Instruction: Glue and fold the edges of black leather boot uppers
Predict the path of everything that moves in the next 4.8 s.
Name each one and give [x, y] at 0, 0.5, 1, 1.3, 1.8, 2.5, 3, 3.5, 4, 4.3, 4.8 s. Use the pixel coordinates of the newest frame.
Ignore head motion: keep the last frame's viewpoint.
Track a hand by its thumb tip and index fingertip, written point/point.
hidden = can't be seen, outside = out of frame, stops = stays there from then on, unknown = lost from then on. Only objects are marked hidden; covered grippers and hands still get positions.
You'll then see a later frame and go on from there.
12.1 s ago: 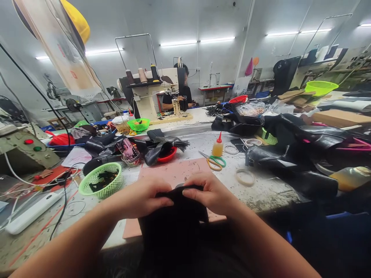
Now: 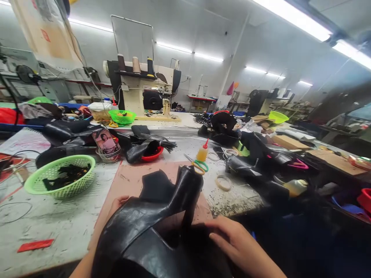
black leather boot upper: [154, 232] [152, 213] [150, 208] [155, 214] [166, 222] [168, 234] [171, 235] [170, 240] [168, 230] stops
left hand: [137, 202]/[132, 200] [142, 199]/[154, 187] [132, 225]/[165, 221] [130, 216]/[154, 195] [156, 196]/[156, 183] [160, 191]/[164, 200] [164, 194]/[167, 204] [165, 199]/[167, 208] [171, 205]/[180, 192] [172, 204]/[180, 194] [173, 205]/[184, 192]
right hand: [213, 234]/[205, 229] [167, 172]/[146, 159] [158, 168]/[134, 177] [186, 193]/[178, 200] [187, 191]/[174, 185] [177, 221]/[164, 193] [182, 226]/[172, 225] [184, 224]/[168, 214] [185, 211]/[176, 210] [190, 217]/[179, 218] [185, 224]/[175, 217]

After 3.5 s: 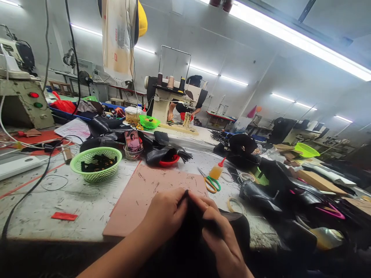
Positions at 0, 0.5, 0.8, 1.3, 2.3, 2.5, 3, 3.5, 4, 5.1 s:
black leather boot upper: [188, 238] [187, 228] [187, 229] [184, 231] [205, 231] [205, 234] [206, 252] [206, 255] [206, 257] [207, 249]
left hand: [185, 200]/[185, 209] [192, 206]/[200, 197] [194, 205]/[200, 199] [192, 208]/[204, 198] [188, 216]/[188, 211] [183, 210]/[185, 204] [189, 217]/[195, 208] [191, 222]/[197, 209] [192, 212]/[198, 211] [196, 217]/[200, 211]
right hand: [205, 225]/[190, 212] [204, 216]/[196, 212] [207, 223]/[197, 220] [201, 229]/[192, 220] [225, 192]/[208, 202] [209, 213]/[208, 224] [193, 212]/[197, 214] [195, 210]/[200, 214] [195, 214]/[199, 216] [206, 204]/[202, 204]

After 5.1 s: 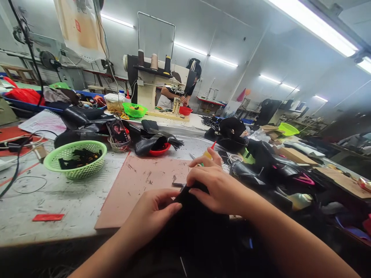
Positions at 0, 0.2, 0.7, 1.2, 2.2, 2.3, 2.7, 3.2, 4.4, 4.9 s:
black leather boot upper: [197, 232] [198, 232] [201, 227] [200, 223] [193, 224] [193, 223] [190, 222] [194, 215] [182, 239] [178, 237]
left hand: [185, 204]/[189, 197] [184, 205]/[189, 197] [187, 199]/[184, 203] [188, 202]/[187, 195] [187, 181]/[189, 184] [187, 183]/[188, 186] [182, 182]/[181, 190] [170, 183]/[175, 181] [179, 203]/[186, 190] [178, 203]/[186, 202]
right hand: [195, 189]/[191, 190] [194, 189]/[190, 192] [193, 187]/[190, 174] [188, 168]/[191, 175] [180, 164]/[185, 173] [181, 164]/[185, 173] [177, 178]/[179, 177] [207, 163]/[204, 161] [191, 216]/[197, 227] [191, 209]/[193, 223]

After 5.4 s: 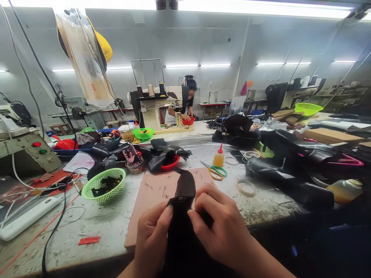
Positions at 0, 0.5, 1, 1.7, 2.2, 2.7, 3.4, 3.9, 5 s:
black leather boot upper: [184, 236] [185, 237] [183, 236] [177, 249] [178, 247] [179, 244] [180, 241] [179, 238] [180, 235]
left hand: [172, 206]/[175, 225] [176, 205]/[179, 209] [176, 199]/[172, 192] [166, 213]/[178, 198] [171, 211]/[176, 205] [171, 211]/[182, 209] [180, 217]/[188, 210] [172, 215]/[183, 205] [183, 201]/[183, 203]
right hand: [194, 214]/[199, 220] [193, 204]/[197, 215] [194, 205]/[200, 210] [182, 216]/[189, 214] [187, 202]/[188, 203] [185, 201]/[189, 201] [195, 198]/[199, 202] [195, 197]/[197, 204] [210, 185]/[218, 188]

